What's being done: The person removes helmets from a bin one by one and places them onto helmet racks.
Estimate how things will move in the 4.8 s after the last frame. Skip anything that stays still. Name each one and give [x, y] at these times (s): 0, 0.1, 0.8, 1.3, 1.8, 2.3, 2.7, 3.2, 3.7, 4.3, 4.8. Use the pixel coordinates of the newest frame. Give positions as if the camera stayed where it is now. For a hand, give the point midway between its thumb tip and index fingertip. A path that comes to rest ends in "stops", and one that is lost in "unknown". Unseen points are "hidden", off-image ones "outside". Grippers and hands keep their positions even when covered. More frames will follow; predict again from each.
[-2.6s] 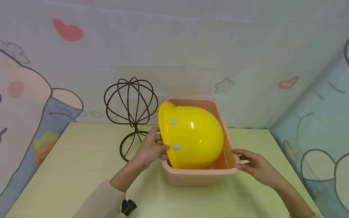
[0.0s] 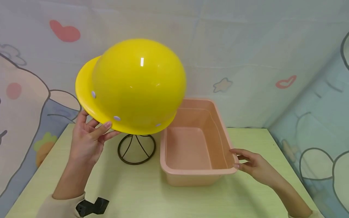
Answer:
yellow hard hat: hidden [135, 88] [128, 88] [124, 97] [126, 98] stops

